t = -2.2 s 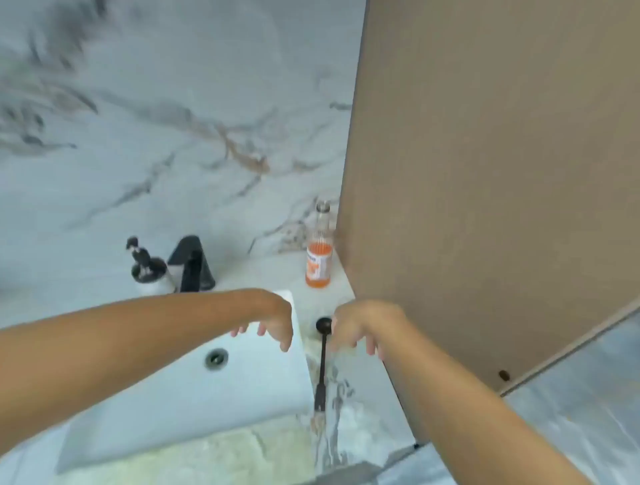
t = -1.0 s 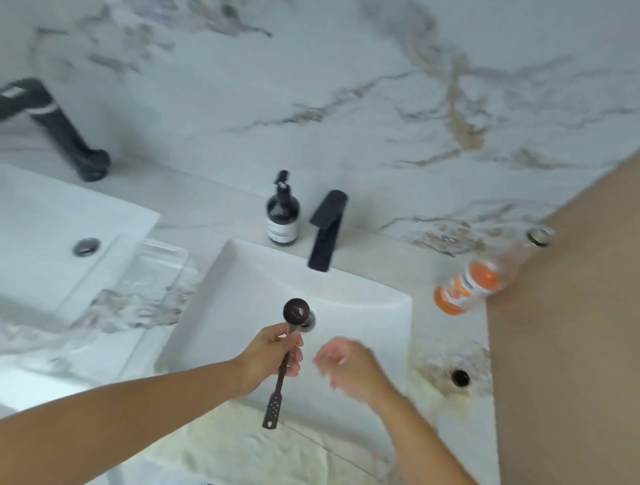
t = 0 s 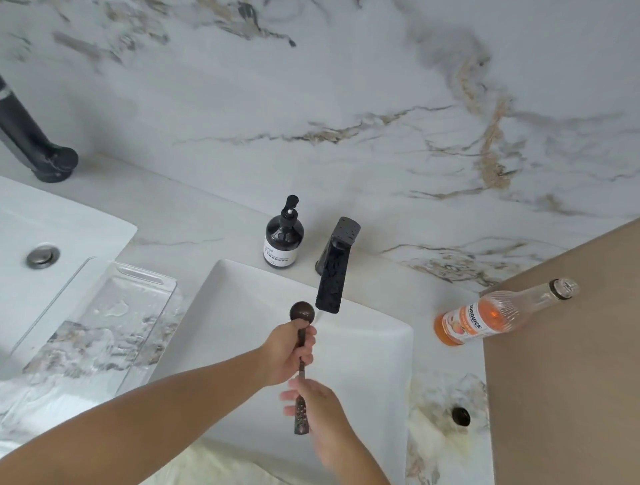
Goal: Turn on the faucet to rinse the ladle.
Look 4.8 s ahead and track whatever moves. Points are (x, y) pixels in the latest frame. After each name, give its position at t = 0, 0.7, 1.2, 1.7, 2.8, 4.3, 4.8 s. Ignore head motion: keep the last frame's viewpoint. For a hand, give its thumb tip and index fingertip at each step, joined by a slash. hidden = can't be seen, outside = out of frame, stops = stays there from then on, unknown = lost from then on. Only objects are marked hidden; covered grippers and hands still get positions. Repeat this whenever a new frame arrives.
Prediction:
dark long-handled ladle: (301, 365) (334, 363) (335, 359) (338, 355) (352, 324) (356, 307) (352, 315)
left hand: (305, 327)/(312, 334) (323, 322)/(324, 330) (323, 317)/(329, 323) (310, 328)/(315, 326) (307, 325)/(315, 318) (308, 320)/(314, 330) (307, 328)/(320, 321)
right hand: (295, 383)/(284, 394) (343, 387)/(344, 409) (341, 379)/(342, 401) (358, 377)/(359, 394) (379, 322)/(377, 325) (328, 316)/(330, 313) (322, 317)/(322, 313)

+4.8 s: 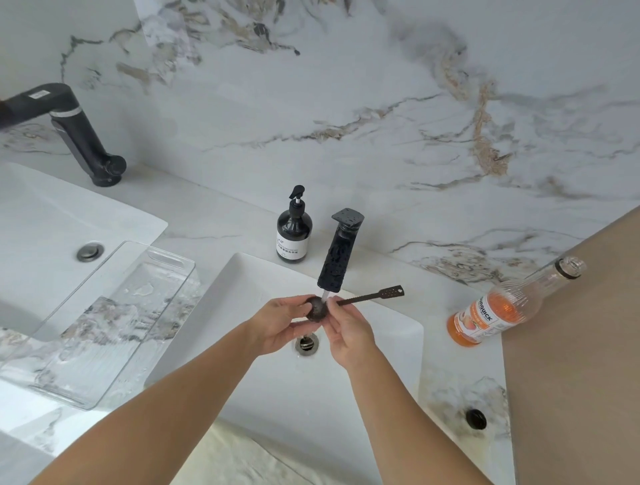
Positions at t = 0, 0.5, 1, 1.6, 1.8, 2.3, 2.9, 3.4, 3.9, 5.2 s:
dark long-handled ladle: (355, 299) (335, 303) (321, 301) (272, 300) (277, 305) (339, 302) (344, 339) (361, 326) (352, 338) (345, 348)
left hand: (311, 311)/(323, 304) (297, 310)/(311, 316) (272, 306)/(279, 317) (228, 302)/(236, 306) (233, 306)/(241, 308) (288, 299)/(294, 298) (308, 283)/(316, 297) (330, 287)/(334, 285) (327, 289)/(332, 290) (330, 295)/(330, 292)
right hand: (325, 301)/(327, 298) (298, 320)/(298, 308) (306, 299)/(301, 299) (335, 300)/(340, 295) (327, 302)/(329, 295) (387, 308)/(388, 302) (377, 374)/(368, 369) (386, 352)/(387, 362) (379, 366)/(376, 383) (357, 370)/(357, 385)

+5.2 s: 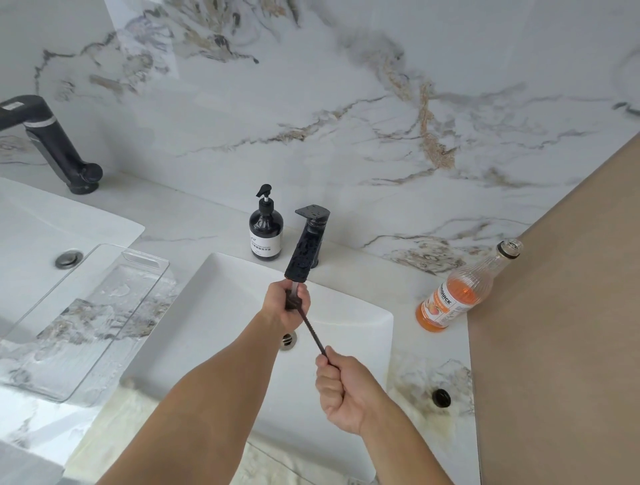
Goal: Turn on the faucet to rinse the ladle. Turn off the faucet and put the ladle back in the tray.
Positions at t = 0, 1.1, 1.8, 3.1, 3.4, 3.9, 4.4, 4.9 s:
dark long-handled ladle: (313, 335) (309, 339) (312, 336) (247, 333) (261, 340) (291, 338) (294, 318) (293, 344)
left hand: (301, 287)/(300, 284) (292, 279)/(314, 276) (296, 283)/(312, 281) (270, 273)/(258, 282) (267, 272)/(263, 281) (285, 304)/(289, 310) (265, 312)/(270, 303) (327, 315)/(307, 312)
right hand: (324, 354)/(322, 367) (325, 364)/(319, 385) (327, 357)/(328, 381) (234, 353)/(244, 392) (259, 354)/(263, 388) (305, 357)/(311, 373) (314, 327)/(312, 324) (284, 359)/(283, 369)

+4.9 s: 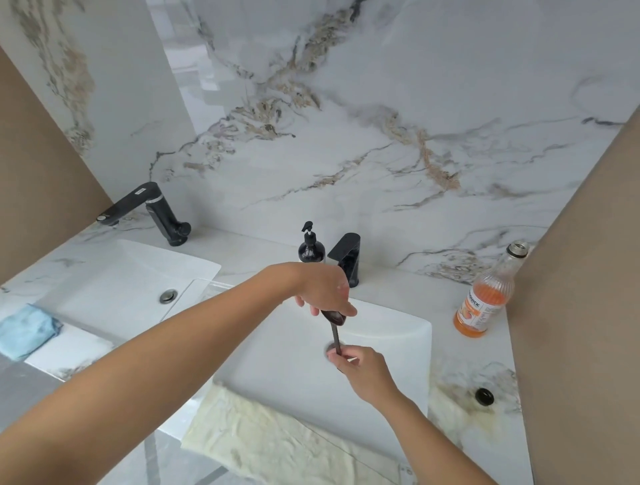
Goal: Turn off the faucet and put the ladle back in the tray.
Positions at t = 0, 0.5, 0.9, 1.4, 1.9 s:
dark long-handled ladle: (336, 337) (316, 329) (196, 304) (184, 342) (187, 339)
left hand: (356, 309)/(343, 310) (319, 323)/(331, 314) (201, 290)/(203, 284) (190, 326)/(194, 329) (193, 326)/(195, 332)
right hand: (331, 353)/(332, 362) (292, 349)/(292, 353) (181, 324)/(185, 328) (170, 359)/(174, 355) (181, 360)/(169, 357)

